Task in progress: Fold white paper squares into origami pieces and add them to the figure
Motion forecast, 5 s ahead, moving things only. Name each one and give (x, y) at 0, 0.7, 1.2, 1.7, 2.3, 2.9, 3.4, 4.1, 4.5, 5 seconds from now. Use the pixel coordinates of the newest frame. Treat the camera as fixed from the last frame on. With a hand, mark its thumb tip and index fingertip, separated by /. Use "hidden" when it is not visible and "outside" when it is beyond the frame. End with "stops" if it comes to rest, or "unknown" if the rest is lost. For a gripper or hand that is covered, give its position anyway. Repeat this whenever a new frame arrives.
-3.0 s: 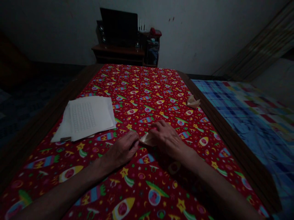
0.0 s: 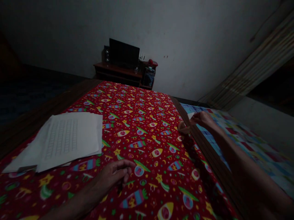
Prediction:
small folded white origami piece: (191, 116) (188, 120) (185, 122) (185, 122) (183, 121) (182, 125) (181, 127) (188, 123) (187, 124) (184, 126)
left hand: (132, 169)/(134, 169) (132, 170)/(135, 169) (131, 170)/(134, 172) (177, 123)/(177, 117) (184, 127)/(180, 126) (181, 124)/(180, 121) (182, 124)/(180, 120) (180, 126)/(182, 124) (181, 127)/(181, 127) (181, 127)/(181, 126)

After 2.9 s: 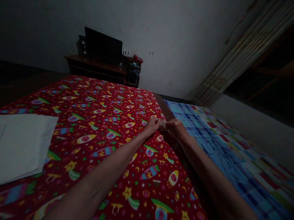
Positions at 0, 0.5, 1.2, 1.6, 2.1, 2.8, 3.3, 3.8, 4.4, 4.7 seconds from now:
left hand: (162, 122)/(161, 119) (163, 122)/(161, 118) (161, 124)/(164, 122) (162, 125)/(162, 125) (162, 125)/(162, 124) (154, 121)/(159, 116) (119, 136)/(131, 135) (110, 157)/(124, 157) outside/(24, 166) outside/(18, 167)
right hand: (169, 127)/(169, 131) (166, 126)/(166, 130) (168, 122)/(165, 126) (168, 124)/(166, 126) (170, 129)/(165, 129) (165, 126)/(164, 127) (165, 124)/(167, 122) (167, 122)/(168, 124) (144, 175)/(150, 188) (158, 157)/(161, 168)

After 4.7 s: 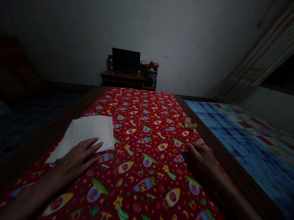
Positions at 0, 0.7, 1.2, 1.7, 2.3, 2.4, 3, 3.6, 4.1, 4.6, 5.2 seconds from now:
white paper sheet: (97, 131) (96, 131) (96, 132) (127, 141) (149, 155) (149, 154) (150, 153) (150, 151) stops
left hand: (94, 155)/(102, 144) (95, 153)/(98, 148) (92, 149)/(94, 148) (128, 165)/(133, 163) (135, 174)/(143, 169) (132, 172)/(140, 169) (136, 156)/(130, 164) (139, 147)/(133, 154) (155, 170)/(160, 155) (154, 170)/(160, 157) (151, 173)/(157, 166)
right hand: (186, 146)/(189, 156) (187, 148)/(188, 156) (186, 149)/(185, 153) (178, 155)/(176, 153) (167, 173)/(159, 169) (167, 174)/(159, 171) (164, 157)/(166, 166) (163, 153)/(164, 159) (163, 152)/(164, 159) (162, 152)/(164, 159) (156, 184)/(155, 162)

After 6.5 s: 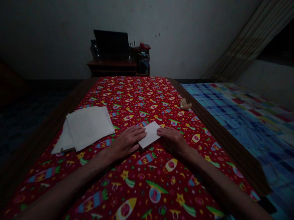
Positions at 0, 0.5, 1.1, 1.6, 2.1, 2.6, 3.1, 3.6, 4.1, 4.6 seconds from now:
white paper sheet: (149, 134) (151, 140) (152, 137) (152, 135) (152, 135) (152, 135) (152, 136) (152, 136) (152, 135) (148, 146)
left hand: (140, 143)/(148, 135) (143, 148)/(145, 148) (146, 136)/(143, 140) (146, 131)/(147, 124) (155, 148)/(159, 137) (154, 149)/(159, 138) (145, 152)/(151, 142) (145, 152)/(149, 142) (140, 151)/(145, 142) (139, 160)/(145, 157)
right hand: (161, 137)/(156, 135) (164, 152)/(157, 146) (161, 141)/(163, 147) (161, 136)/(163, 141) (161, 136)/(164, 143) (161, 136)/(164, 141) (163, 160)/(159, 144) (161, 154)/(156, 145) (161, 138)/(163, 138) (156, 160)/(155, 160)

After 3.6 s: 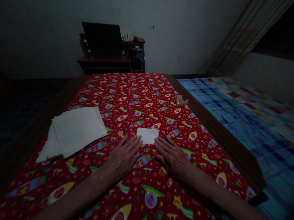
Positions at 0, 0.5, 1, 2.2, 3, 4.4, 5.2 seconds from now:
white paper sheet: (147, 136) (147, 135) (143, 148) (142, 145) (143, 146) (148, 147) (144, 144)
left hand: (140, 154)/(145, 142) (136, 153)/(140, 142) (134, 164)/(140, 159) (136, 159)/(132, 163) (135, 174)/(143, 158) (128, 162)/(145, 152) (126, 164)/(145, 151)
right hand: (157, 155)/(152, 145) (157, 138)/(159, 138) (152, 162)/(152, 162) (150, 154)/(151, 156) (158, 164)/(151, 158) (162, 168)/(156, 161) (152, 154)/(150, 156)

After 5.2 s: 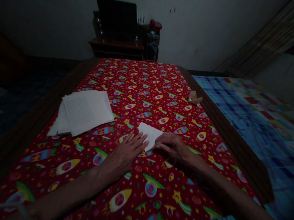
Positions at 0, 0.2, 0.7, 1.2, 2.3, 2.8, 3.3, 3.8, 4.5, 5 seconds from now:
left hand: (129, 152)/(149, 143) (131, 151)/(149, 143) (132, 156)/(151, 146) (133, 158)/(151, 148) (132, 158)/(152, 148) (132, 159)/(152, 149) (131, 160)/(150, 151) (146, 135)/(147, 135) (145, 132)/(149, 126) (145, 133)/(148, 127)
right hand: (157, 147)/(154, 148) (155, 140)/(157, 143) (155, 140)/(157, 140) (155, 139)/(157, 140) (155, 139)/(157, 140) (160, 161)/(155, 146) (156, 160)/(152, 147) (157, 142)/(160, 142) (159, 141)/(164, 134) (159, 141)/(163, 134)

